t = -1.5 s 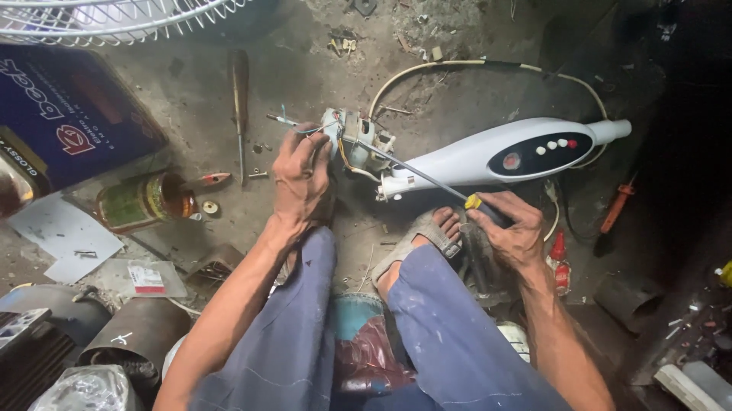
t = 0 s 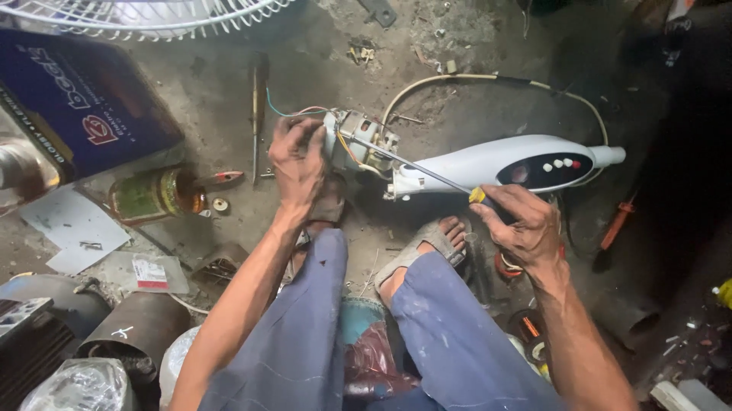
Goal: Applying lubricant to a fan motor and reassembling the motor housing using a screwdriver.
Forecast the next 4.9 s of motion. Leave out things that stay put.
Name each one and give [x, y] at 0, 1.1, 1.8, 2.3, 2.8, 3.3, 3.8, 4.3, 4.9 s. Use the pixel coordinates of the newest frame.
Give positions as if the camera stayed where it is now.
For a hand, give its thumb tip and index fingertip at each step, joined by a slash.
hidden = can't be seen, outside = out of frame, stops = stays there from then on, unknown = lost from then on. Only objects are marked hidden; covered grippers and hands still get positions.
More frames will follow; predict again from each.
long screwdriver with yellow and black handle: [444, 180] [444, 174] [438, 180] [438, 176] [437, 173] [440, 168] [442, 166] [450, 167] [445, 179]
left hand: [324, 124]/[325, 125] [330, 132]/[330, 128] [331, 136]/[326, 124] [332, 138]/[328, 125] [332, 138]/[327, 125] [332, 137]/[333, 122] [339, 131]/[340, 118] stops
right hand: [476, 208]/[481, 190] [476, 198]/[492, 187] [467, 210]/[490, 179] [472, 204]/[483, 190] [470, 207]/[496, 163] [459, 180]/[474, 179] [444, 174]/[460, 180] [441, 171]/[458, 168] [420, 177]/[434, 163]

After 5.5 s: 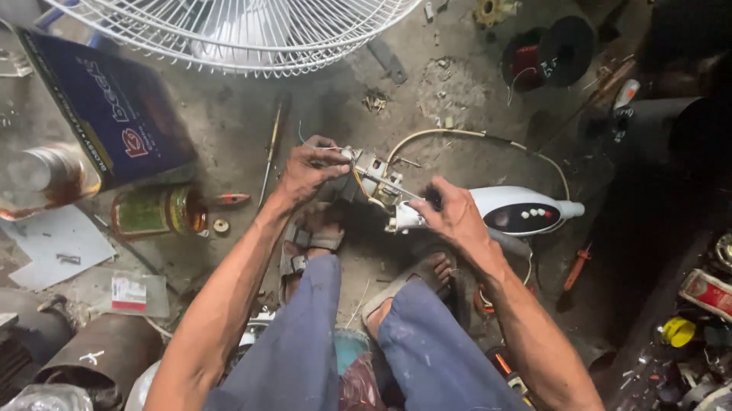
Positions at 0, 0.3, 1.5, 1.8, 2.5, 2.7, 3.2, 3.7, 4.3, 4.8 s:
left hand: [348, 171]/[346, 158] [347, 171]/[345, 158] [355, 172]/[342, 174] [379, 197]/[396, 179] [373, 210]/[343, 163] [379, 204]/[356, 150] [369, 203]/[340, 155] [366, 198]/[336, 150] [361, 199]/[330, 149] [356, 202]/[324, 154]
right hand: [414, 202]/[427, 206] [411, 196]/[424, 200] [407, 194]/[410, 188] [416, 201]/[414, 188] [492, 248]/[500, 225] [485, 255]/[499, 223] [477, 234]/[484, 215] [471, 237]/[484, 226] [483, 243]/[466, 230] [475, 252]/[482, 223]

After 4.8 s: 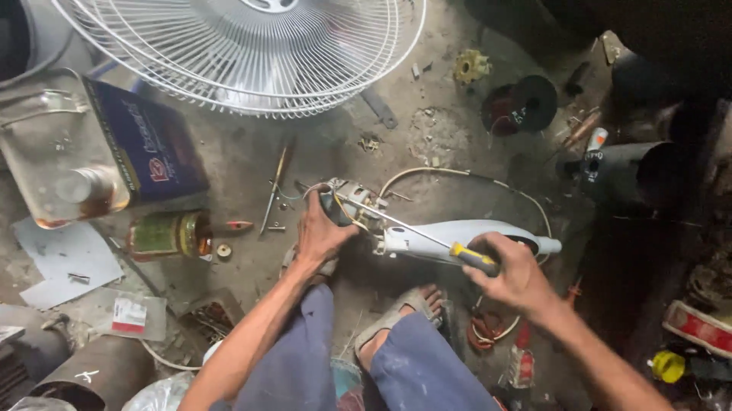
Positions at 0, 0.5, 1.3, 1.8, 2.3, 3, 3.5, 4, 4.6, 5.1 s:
right hand: [464, 272]/[470, 246] [467, 271]/[467, 243] [458, 253]/[459, 241] [456, 248]/[462, 234] [460, 271]/[471, 252] [460, 248]/[466, 237] stops

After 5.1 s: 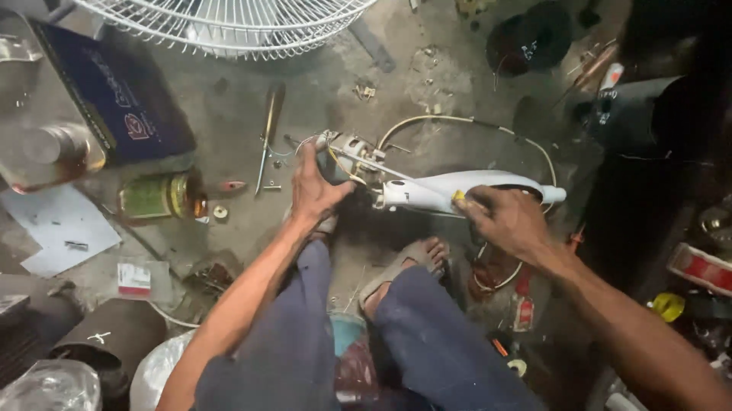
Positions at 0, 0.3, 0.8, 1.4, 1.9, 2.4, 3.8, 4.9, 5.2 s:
long screwdriver with yellow and black handle: [426, 185] [430, 183] [430, 188] [430, 187] [426, 195] [486, 148] [481, 129] stops
metal fan motor: [350, 159] [351, 164] [353, 162] [356, 163] [353, 164] [371, 170] [378, 161] stops
white fan column with button panel: [471, 191] [471, 191] [471, 191] [471, 191] [471, 191] [478, 206] [500, 209] [476, 206] [473, 208]
left hand: [354, 184]/[322, 144] [355, 188]/[324, 150] [358, 188]/[329, 149] [357, 189]/[328, 151] [355, 189]/[325, 155] [340, 186]/[346, 130] [311, 163]/[307, 167] [249, 388]/[283, 364] [273, 219]/[271, 217]
right hand: [465, 208]/[469, 203] [469, 198]/[478, 189] [466, 204]/[472, 208] [461, 199]/[468, 213] [457, 203]/[463, 227] [477, 205]/[485, 178] [453, 246]/[439, 215] [408, 243]/[405, 213] [400, 235]/[396, 214]

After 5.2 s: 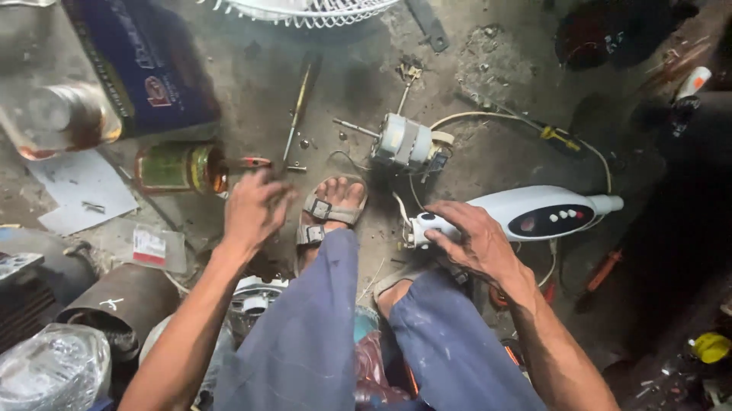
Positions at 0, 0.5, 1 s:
white fan column with button panel: [512, 215] [521, 209] [528, 217]
left hand: [292, 198]/[290, 194] [339, 221]/[352, 187] [411, 148]/[404, 119]
right hand: [427, 234]/[425, 210] [390, 208]/[385, 193] [444, 148]/[447, 136]

